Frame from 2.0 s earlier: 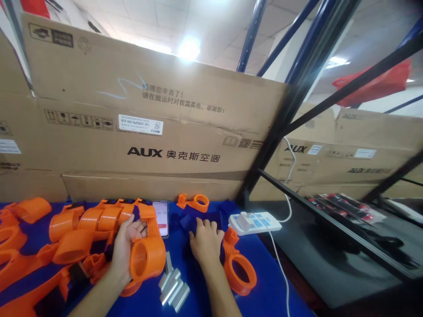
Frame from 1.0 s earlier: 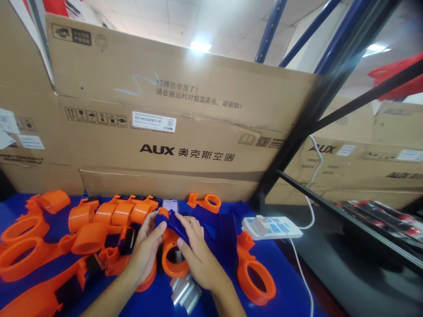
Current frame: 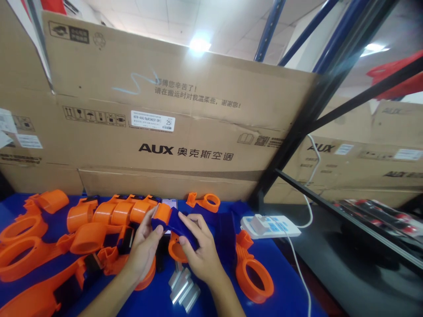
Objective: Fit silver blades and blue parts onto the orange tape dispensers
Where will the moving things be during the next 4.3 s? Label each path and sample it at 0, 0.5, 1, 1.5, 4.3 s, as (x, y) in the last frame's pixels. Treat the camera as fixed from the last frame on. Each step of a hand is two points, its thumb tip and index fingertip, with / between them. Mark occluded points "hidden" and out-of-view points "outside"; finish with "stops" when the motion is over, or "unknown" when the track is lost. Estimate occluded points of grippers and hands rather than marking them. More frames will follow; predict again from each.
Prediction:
orange tape dispenser: (171, 232) (163, 228) (157, 229) (156, 228) (49, 217)
blue plastic cover: (180, 225) (175, 229) (173, 235) (172, 234) hidden
orange tape dispenser: (51, 202) (51, 202) (51, 202) (51, 202) (24, 176)
left hand: (161, 223)/(157, 208) (158, 219)/(153, 205) (163, 222)/(155, 209) (162, 222)/(154, 209) (44, 171)/(35, 170)
right hand: (181, 236)/(180, 213) (175, 242)/(175, 218) (169, 247)/(166, 229) (169, 248)/(166, 230) (202, 228)/(182, 219)

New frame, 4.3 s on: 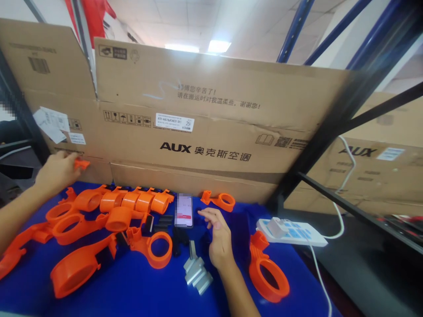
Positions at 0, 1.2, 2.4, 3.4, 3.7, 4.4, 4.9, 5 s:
orange tape dispenser: (78, 165) (196, 245) (180, 236) (180, 234) (180, 234) (179, 234) (179, 245) (178, 245)
silver blade: hidden hidden hidden hidden hidden (195, 226) (207, 212) (206, 212)
left hand: (88, 162)/(81, 161) (196, 229)/(198, 228) (181, 219)/(183, 214) (180, 216)/(181, 209) (180, 216)/(182, 210) (180, 215)/(180, 209) (188, 220)/(184, 210) (187, 216)/(184, 212)
right hand: (217, 221)/(198, 211) (209, 211)/(203, 207) (196, 241)/(191, 237) (199, 241)/(194, 235) (199, 242)/(193, 236) (200, 226)/(199, 230) (210, 211)/(210, 207) (209, 211)/(209, 207)

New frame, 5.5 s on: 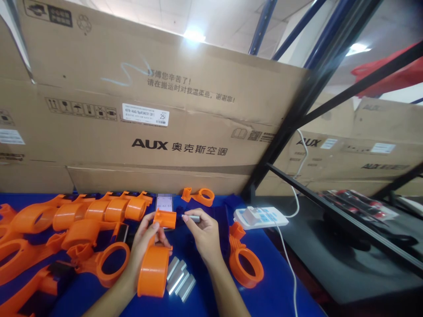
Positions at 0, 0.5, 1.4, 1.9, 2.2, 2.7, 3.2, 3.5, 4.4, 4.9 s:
silver blade: (192, 217) (192, 210) (195, 217) (188, 217) (185, 214) (184, 212) (182, 213) (182, 214) (180, 215) (176, 217)
left hand: (161, 219)/(160, 213) (164, 221)/(162, 216) (164, 221)/(163, 216) (164, 221)/(161, 215) (163, 220)/(161, 215) (162, 219)/(162, 223) (161, 219)/(162, 220) (163, 220)/(163, 223) (161, 218)/(159, 228) (164, 222)/(167, 221)
right hand: (184, 215)/(186, 214) (196, 208)/(193, 203) (193, 227)/(198, 211) (191, 214)/(199, 212) (192, 212)/(199, 209) (189, 212)/(193, 209) (188, 214)/(193, 218) (188, 213)/(196, 216) (186, 216)/(193, 209) (182, 219)/(189, 211)

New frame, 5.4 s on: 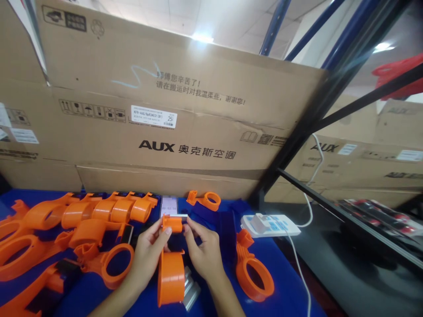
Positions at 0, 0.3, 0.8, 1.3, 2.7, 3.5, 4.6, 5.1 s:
orange tape dispenser: (171, 263) (167, 267) (158, 259) (149, 251) (168, 264) (169, 263) (170, 264) (158, 269)
silver blade: (178, 216) (176, 221) (167, 214) (159, 206) (174, 217) (174, 217) (176, 219) (168, 216)
black plastic roller: hidden hidden hidden (172, 250) (176, 223) (176, 223) (176, 225) (169, 227)
right hand: (186, 227)/(182, 219) (184, 235)/(176, 223) (200, 221)/(197, 221) (171, 258)/(166, 241) (185, 226)/(181, 219) (186, 223)/(185, 219) (185, 224)/(183, 221) (183, 230)/(177, 225)

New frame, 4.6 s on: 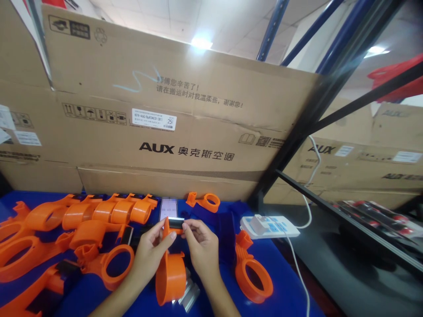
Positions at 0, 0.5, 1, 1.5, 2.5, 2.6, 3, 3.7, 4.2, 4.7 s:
orange tape dispenser: (170, 264) (158, 269) (156, 263) (161, 271) (166, 269) (166, 269) (167, 271) (163, 271) (165, 267) (163, 270)
silver blade: (176, 219) (168, 217) (161, 214) (169, 221) (167, 219) (168, 219) (169, 220) (167, 220) (167, 219) hidden
black plastic roller: (176, 225) (169, 227) (161, 219) (169, 226) (167, 224) (168, 224) (169, 227) (167, 226) (167, 225) (163, 228)
small blue plastic end cap: hidden hidden hidden hidden (191, 230) (192, 229) (183, 228) (180, 229) (179, 228) (176, 229)
left hand: (175, 231)/(173, 219) (167, 225)/(164, 231) (159, 220)/(157, 221) (166, 226)/(163, 230) (165, 223)/(164, 230) (166, 224)/(164, 230) (167, 225)/(164, 232) (165, 225)/(163, 229) (167, 226)/(166, 233) (170, 231)/(167, 236)
right hand: (185, 224)/(183, 222) (183, 230)/(177, 225) (196, 235)/(195, 230) (183, 242)/(188, 238) (186, 227)/(185, 226) (187, 226)/(187, 224) (182, 231)/(186, 235) (182, 237)/(177, 224) (181, 235)/(179, 223) (180, 238)/(177, 241)

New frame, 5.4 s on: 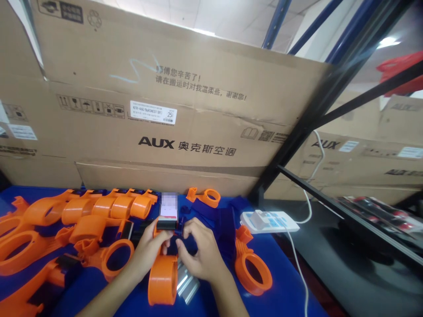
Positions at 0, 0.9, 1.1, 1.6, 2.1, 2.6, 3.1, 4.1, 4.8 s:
orange tape dispenser: (162, 267) (159, 271) (159, 271) (158, 284) (170, 274) (163, 250) (164, 253) (168, 259) (171, 251)
black plastic roller: (166, 225) (167, 227) (166, 227) (169, 236) hidden hidden hidden hidden hidden
small blue plastic end cap: (178, 228) (179, 231) (177, 231) (179, 244) (179, 228) (154, 212) (154, 214) (164, 220) (162, 219)
blue plastic cover: hidden hidden hidden hidden hidden (203, 220) (203, 212) (183, 228) (177, 226)
left hand: (173, 229)/(171, 231) (170, 235)/(172, 233) (170, 232)/(172, 232) (174, 249)/(181, 220) (181, 237)/(183, 219) (156, 214)/(170, 213) (157, 213)/(172, 215) (170, 223)/(169, 216) (167, 218)/(163, 209)
right hand: (181, 239)/(184, 238) (180, 241)/(182, 237) (177, 243)/(181, 242) (179, 240)/(174, 218) (181, 232)/(189, 223) (199, 220)/(203, 211) (199, 214)/(209, 201) (179, 239)/(188, 215) (175, 232)/(175, 216)

